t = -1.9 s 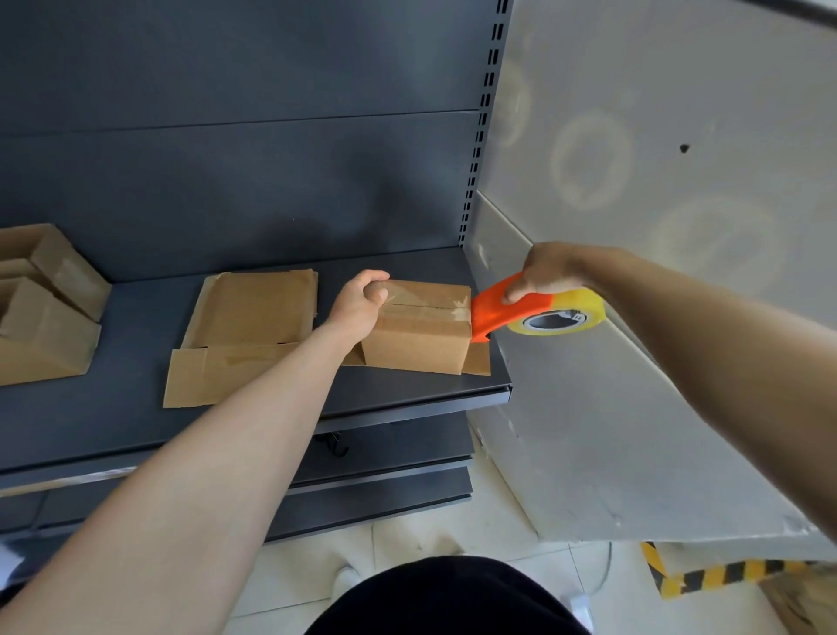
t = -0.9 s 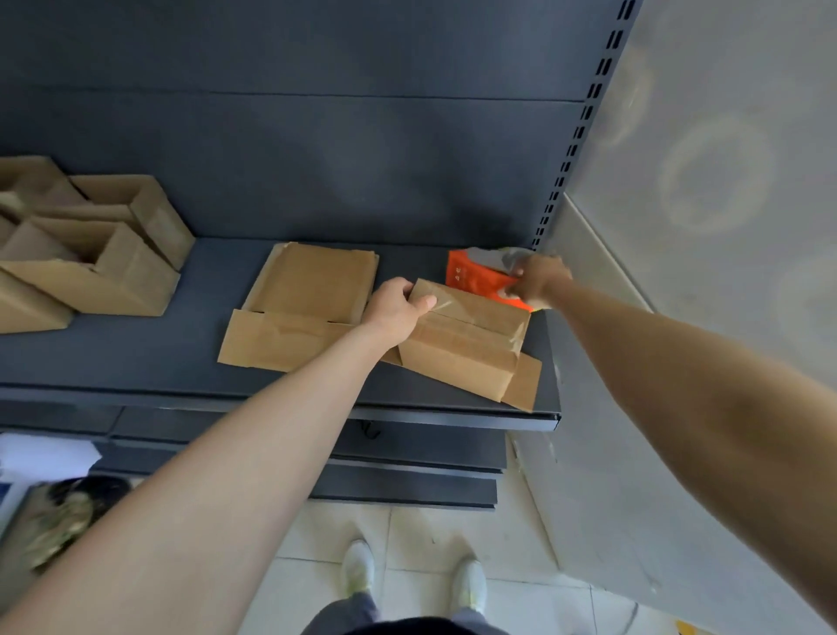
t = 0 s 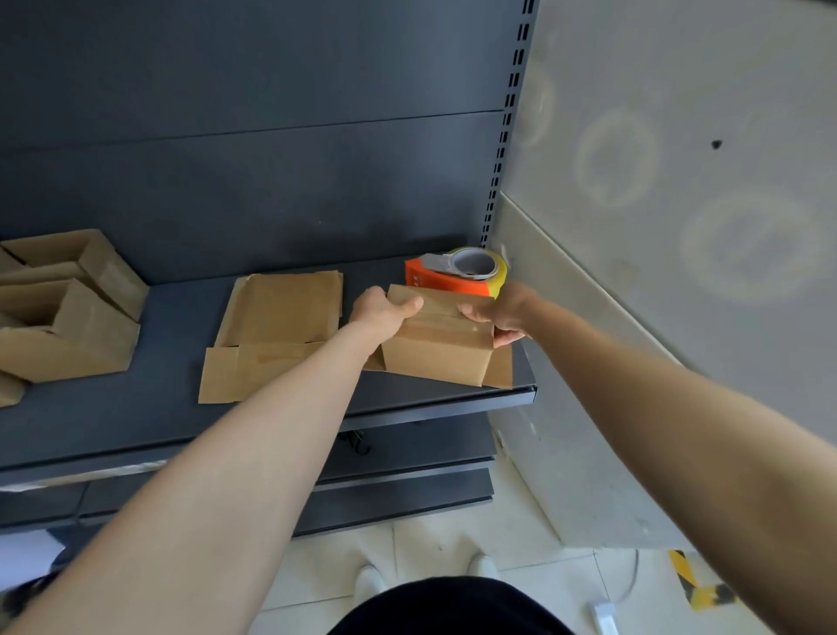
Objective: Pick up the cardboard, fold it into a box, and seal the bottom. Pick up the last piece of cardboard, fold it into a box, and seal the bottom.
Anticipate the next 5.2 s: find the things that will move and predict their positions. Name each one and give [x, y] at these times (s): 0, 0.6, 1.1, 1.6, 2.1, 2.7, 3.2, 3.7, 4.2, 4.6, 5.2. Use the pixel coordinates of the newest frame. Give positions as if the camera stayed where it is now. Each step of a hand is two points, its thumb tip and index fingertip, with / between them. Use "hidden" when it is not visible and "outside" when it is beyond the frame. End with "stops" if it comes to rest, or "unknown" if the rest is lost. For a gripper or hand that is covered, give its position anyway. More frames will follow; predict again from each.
small brown cardboard box: [438, 335] [436, 336] [433, 314] [426, 326] [421, 315] [217, 267] [158, 268] [160, 278] stops
small brown cardboard box: [273, 331] [273, 331] [273, 331] [273, 331] [273, 331] [273, 331] [273, 331] [273, 331] [273, 331] [294, 334] [356, 284]
left hand: [421, 297]/[389, 298] [398, 265]/[395, 300] [391, 293]/[380, 265] [405, 315]/[381, 320] [379, 323]/[373, 320] [141, 283]/[143, 281] [79, 254]/[56, 267] [103, 272]/[99, 287] [205, 312]/[215, 318] [259, 329]/[241, 329] [293, 205]/[267, 212]
right hand: [453, 310]/[476, 313] [459, 312]/[470, 323] [463, 288]/[477, 309] [457, 286]/[461, 312] [471, 311]/[460, 299] [233, 206]/[274, 235] [181, 240]/[214, 263] [176, 232]/[205, 265] [297, 259]/[307, 276] [332, 321]/[335, 324] [383, 241]/[378, 243]

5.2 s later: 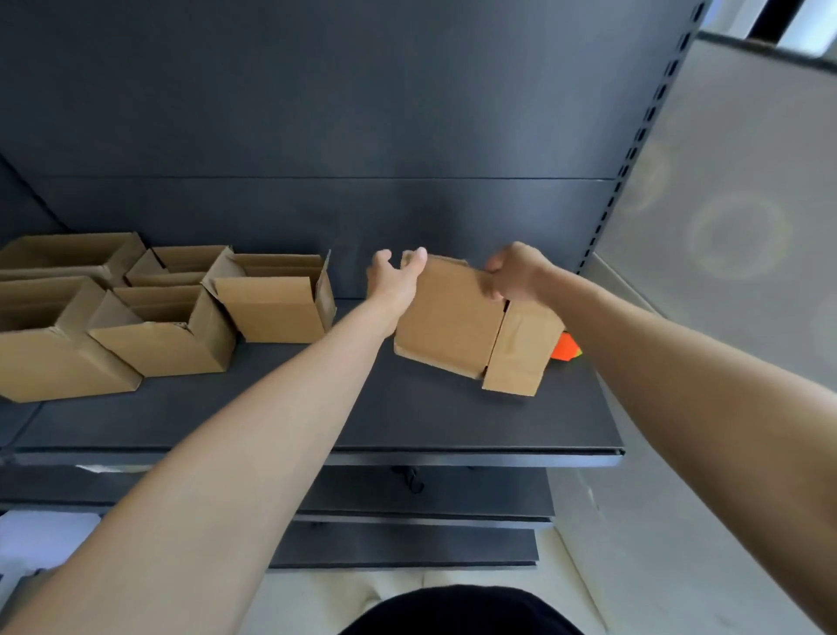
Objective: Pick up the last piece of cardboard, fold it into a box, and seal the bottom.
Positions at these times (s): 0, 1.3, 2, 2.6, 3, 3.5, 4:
small brown cardboard box: [468, 325] [515, 352] [522, 357] stops
left hand: [420, 246]/[389, 249] [461, 286]/[453, 291] [466, 300]/[464, 304] [480, 325]/[478, 308] [479, 295]/[454, 304] [483, 322]/[474, 306] [478, 332]/[468, 289]
right hand: [497, 288]/[489, 288] [551, 283]/[552, 310] [539, 304]/[538, 319] [536, 291]/[538, 317] [534, 292]/[539, 316] [532, 283]/[539, 318] [532, 284]/[540, 314]

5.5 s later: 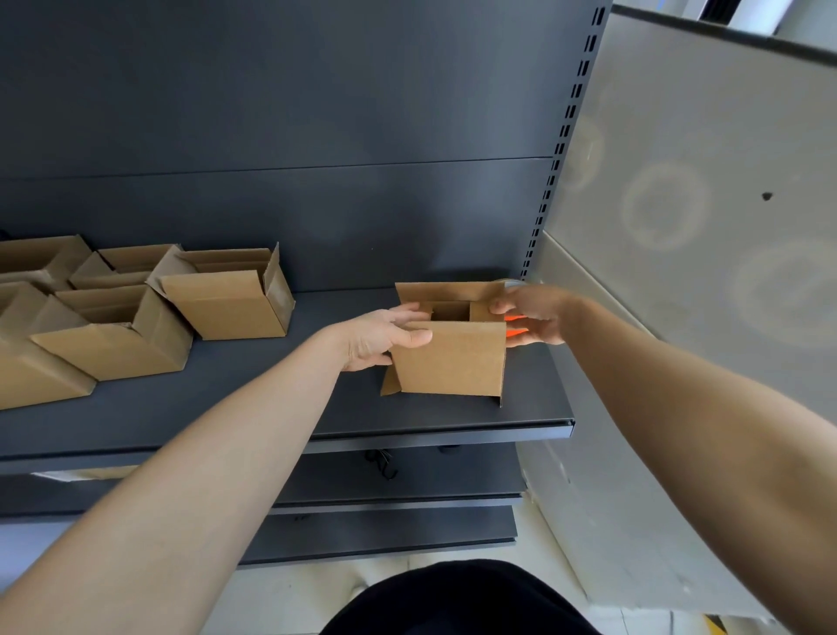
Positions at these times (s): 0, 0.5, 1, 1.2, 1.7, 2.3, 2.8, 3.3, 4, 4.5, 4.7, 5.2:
small brown cardboard box: [450, 340] [448, 343] [443, 346] [438, 349] [445, 349] [467, 331] [456, 342] [419, 355] stops
orange tape dispenser with yellowish tape roll: [515, 318] [515, 318] [515, 318] [515, 318] [515, 318] [500, 296] [505, 242] [477, 283] [463, 289] [456, 288] stops
left hand: [432, 337]/[433, 317] [431, 329]/[393, 287] [439, 326]/[433, 317] [432, 332]/[426, 320] [435, 339]/[428, 326] [432, 327]/[432, 329] [433, 330]/[432, 329] [411, 284]/[422, 300] [422, 260]/[431, 285] [409, 261]/[420, 275] [412, 256]/[421, 276] [415, 298]/[421, 298]
right hand: [492, 313]/[485, 307] [480, 297]/[478, 302] [478, 323]/[469, 305] [476, 331]/[464, 312] [473, 334]/[468, 314] [516, 329]/[511, 307] [515, 230]/[503, 243] [486, 251]/[489, 281] [475, 253]/[484, 281] [471, 250]/[483, 279] [469, 250]/[482, 279] [467, 256]/[481, 281]

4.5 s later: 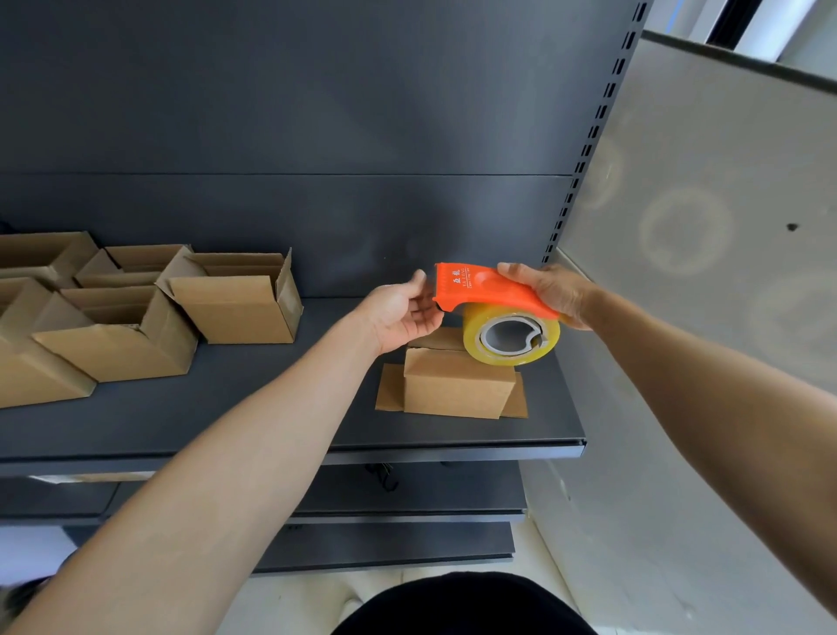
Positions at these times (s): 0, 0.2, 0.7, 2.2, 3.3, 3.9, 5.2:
orange tape dispenser with yellowish tape roll: [501, 312] [498, 313] [499, 315] [494, 320] [545, 336] [526, 330] [483, 323]
left hand: [429, 274]/[439, 289] [433, 270]/[440, 290] [433, 312]/[439, 311] [416, 328]/[418, 332] [432, 344]/[421, 337] [409, 332]/[408, 331] [395, 342]/[394, 347]
right hand: [493, 266]/[502, 295] [491, 266]/[502, 295] [489, 271]/[501, 297] [482, 290]/[490, 298] [508, 301]/[534, 308] [497, 299]/[524, 307] [457, 295]/[491, 306]

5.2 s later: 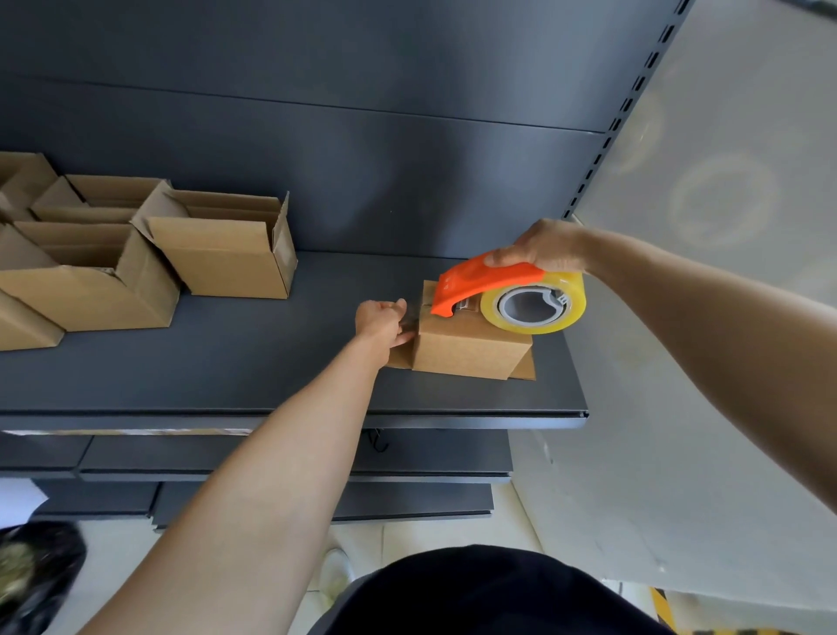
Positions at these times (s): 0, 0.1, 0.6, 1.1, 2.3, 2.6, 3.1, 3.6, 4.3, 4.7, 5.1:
small brown cardboard box: [468, 339] [468, 338] [468, 339] [469, 338] [490, 330] [499, 330] [489, 328] [462, 321] [453, 319] stops
orange tape dispenser with yellowish tape roll: [515, 291] [515, 291] [514, 289] [516, 290] [657, 294] [652, 305] [644, 320] [623, 332] [612, 343] [574, 330] [569, 329]
left hand: [403, 305]/[401, 310] [407, 308]/[408, 314] [415, 308]/[410, 326] [433, 284]/[432, 286] [442, 293]/[467, 264] [490, 289]/[468, 278] [506, 296]/[513, 269] [514, 295]/[490, 279] [509, 294]/[489, 273] [511, 295]/[486, 272] [494, 290]/[479, 268]
right hand: [480, 258]/[512, 272] [481, 258]/[510, 272] [475, 257]/[505, 271] [480, 254]/[509, 268] [631, 278]/[639, 283] [625, 293]/[633, 294] [623, 301]/[629, 304] [615, 313]/[603, 320] [576, 329]/[601, 332] [533, 312]/[565, 306] [527, 304]/[560, 303]

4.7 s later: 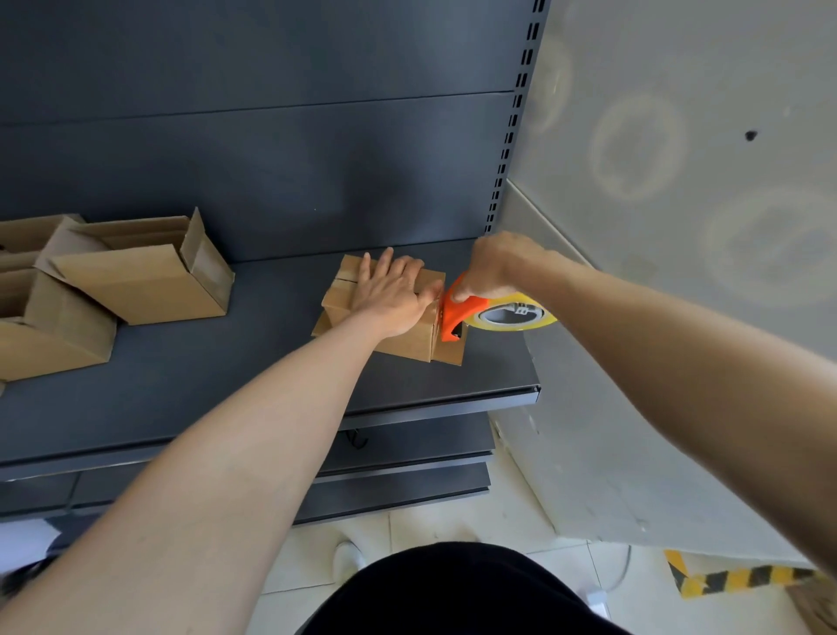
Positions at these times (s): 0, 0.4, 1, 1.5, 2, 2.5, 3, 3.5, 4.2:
small brown cardboard box: [385, 312] [384, 311] [379, 309] [370, 314] [372, 315] [371, 316] [327, 292] [339, 312] [349, 322]
orange tape dispenser with yellowish tape roll: [494, 308] [489, 308] [455, 260] [456, 270] stops
left hand: [438, 279]/[416, 257] [419, 276]/[407, 254] [372, 271]/[370, 238] [364, 277]/[312, 265] [321, 270]/[325, 292] [322, 273]/[319, 270] [268, 262]/[270, 261] [283, 269]/[270, 294] [292, 307]/[279, 299]
right hand: [454, 295]/[485, 284] [447, 287]/[478, 282] [450, 273]/[467, 255] [402, 262]/[428, 282] [406, 293]/[421, 298] [408, 296]/[418, 303] [376, 272]/[370, 271] [362, 253]/[391, 282] [371, 278]/[393, 281]

